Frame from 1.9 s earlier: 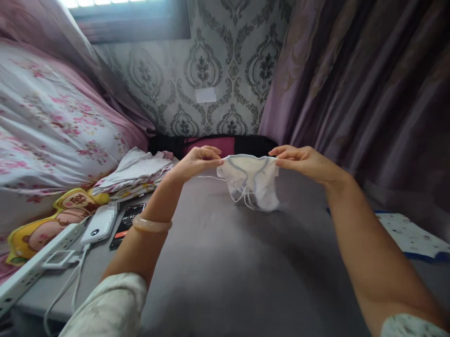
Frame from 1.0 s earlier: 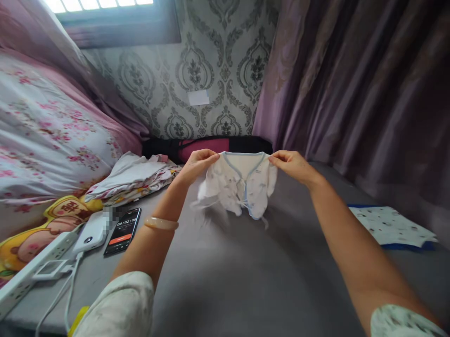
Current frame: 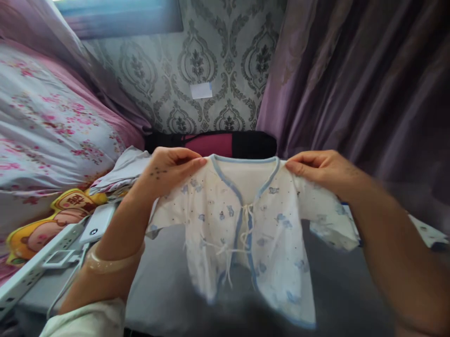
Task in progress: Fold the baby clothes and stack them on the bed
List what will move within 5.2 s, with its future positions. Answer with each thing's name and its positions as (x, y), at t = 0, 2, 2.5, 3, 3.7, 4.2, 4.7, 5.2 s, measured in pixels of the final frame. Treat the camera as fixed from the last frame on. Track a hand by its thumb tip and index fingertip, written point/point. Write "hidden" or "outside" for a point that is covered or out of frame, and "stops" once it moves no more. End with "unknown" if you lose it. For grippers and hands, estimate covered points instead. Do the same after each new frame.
white baby shirt with blue trim: (247, 234) (240, 203) stops
left hand: (206, 162)/(205, 164) (207, 186)/(204, 187) (206, 183)/(203, 180) (196, 180)/(192, 181) (194, 181)/(193, 181) (223, 185)/(224, 185) (234, 215)/(233, 212) (230, 211)/(230, 212)
right hand: (287, 166)/(280, 170) (283, 193)/(284, 193) (291, 188)/(288, 185) (258, 181)/(253, 180) (247, 186)/(249, 179) (247, 186)/(249, 179) (239, 211)/(241, 210) (243, 210)/(242, 211)

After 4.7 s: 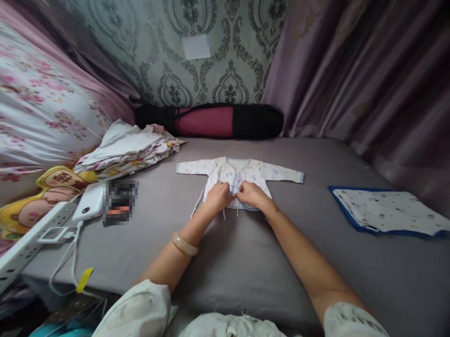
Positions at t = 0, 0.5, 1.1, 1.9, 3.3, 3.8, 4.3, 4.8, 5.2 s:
left hand: (231, 197)/(231, 194) (227, 193)/(228, 194) (240, 196)/(244, 198) (239, 198)/(239, 197) (238, 199)/(224, 183) (233, 199)/(222, 184) (232, 198)/(230, 185) (233, 197)/(235, 190) (232, 196)/(237, 191)
right hand: (237, 193)/(239, 192) (242, 193)/(241, 193) (240, 186)/(234, 182) (258, 182)/(257, 186) (237, 169)/(236, 170) (239, 170)/(240, 164) (251, 168)/(248, 165) (264, 188)/(265, 192) (263, 190)/(267, 188)

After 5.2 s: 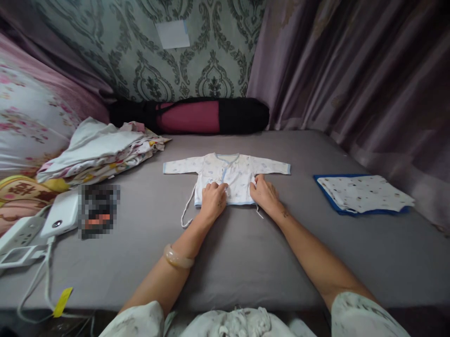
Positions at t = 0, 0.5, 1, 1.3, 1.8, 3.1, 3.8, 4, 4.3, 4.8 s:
left hand: (222, 193)/(227, 186) (226, 192)/(229, 188) (236, 185)/(231, 174) (228, 186)/(222, 175) (217, 191)/(208, 179) (201, 171)/(199, 167) (211, 197)/(208, 198) (201, 194)/(197, 194) (200, 198)/(195, 195) (198, 199)/(200, 195)
right hand: (253, 184)/(256, 181) (257, 185)/(255, 184) (239, 181)/(244, 170) (236, 181)/(240, 170) (222, 189)/(224, 176) (237, 175)/(237, 168) (225, 192)/(224, 180) (225, 189)/(226, 177) (225, 189)/(227, 178) (221, 176)/(226, 166)

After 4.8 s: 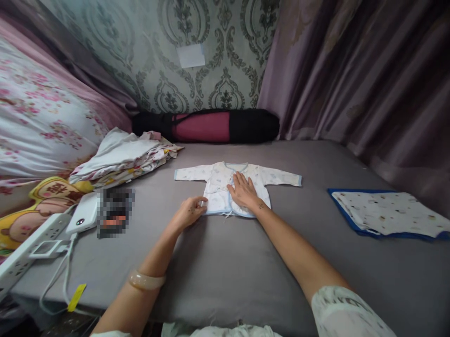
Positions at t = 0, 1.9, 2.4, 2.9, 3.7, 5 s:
left hand: (205, 207)/(207, 203) (264, 184)/(260, 169) (265, 186)/(262, 169) (261, 183)/(258, 167) (234, 169)/(238, 162) (231, 177)/(234, 172)

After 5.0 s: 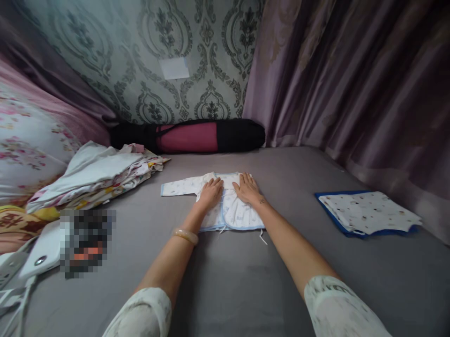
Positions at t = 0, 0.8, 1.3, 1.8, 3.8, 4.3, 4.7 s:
left hand: (222, 188)/(224, 182) (222, 189)/(224, 182) (215, 188)/(217, 177) (199, 181)/(202, 172) (186, 163)/(187, 165) (212, 162)/(215, 169) (203, 185)/(208, 175)
right hand: (234, 183)/(241, 175) (226, 185)/(226, 178) (219, 184)/(219, 176) (208, 183)/(209, 174) (203, 181)/(202, 171) (230, 166)/(221, 175) (230, 178)/(228, 179)

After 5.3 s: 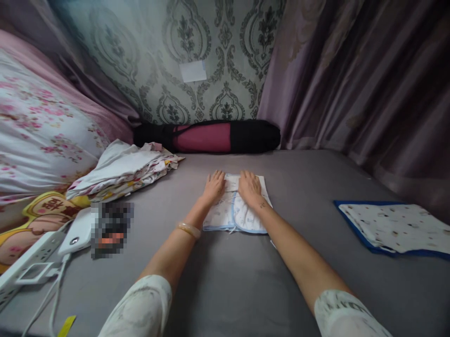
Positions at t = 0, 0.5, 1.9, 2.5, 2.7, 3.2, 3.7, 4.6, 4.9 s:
left hand: (224, 182)/(226, 174) (231, 186)/(229, 179) (226, 183)/(220, 176) (236, 201)/(233, 187) (240, 207)/(235, 193) (240, 217)/(236, 201) (231, 226)/(227, 208) (234, 190)/(233, 181) (234, 187)/(232, 179)
right hand: (241, 181)/(240, 174) (233, 189)/(231, 179) (247, 182)/(251, 175) (245, 200)/(244, 188) (244, 203)/(243, 191) (242, 213)/(238, 200) (243, 226)/(238, 210) (239, 192)/(238, 181) (239, 189)/(238, 180)

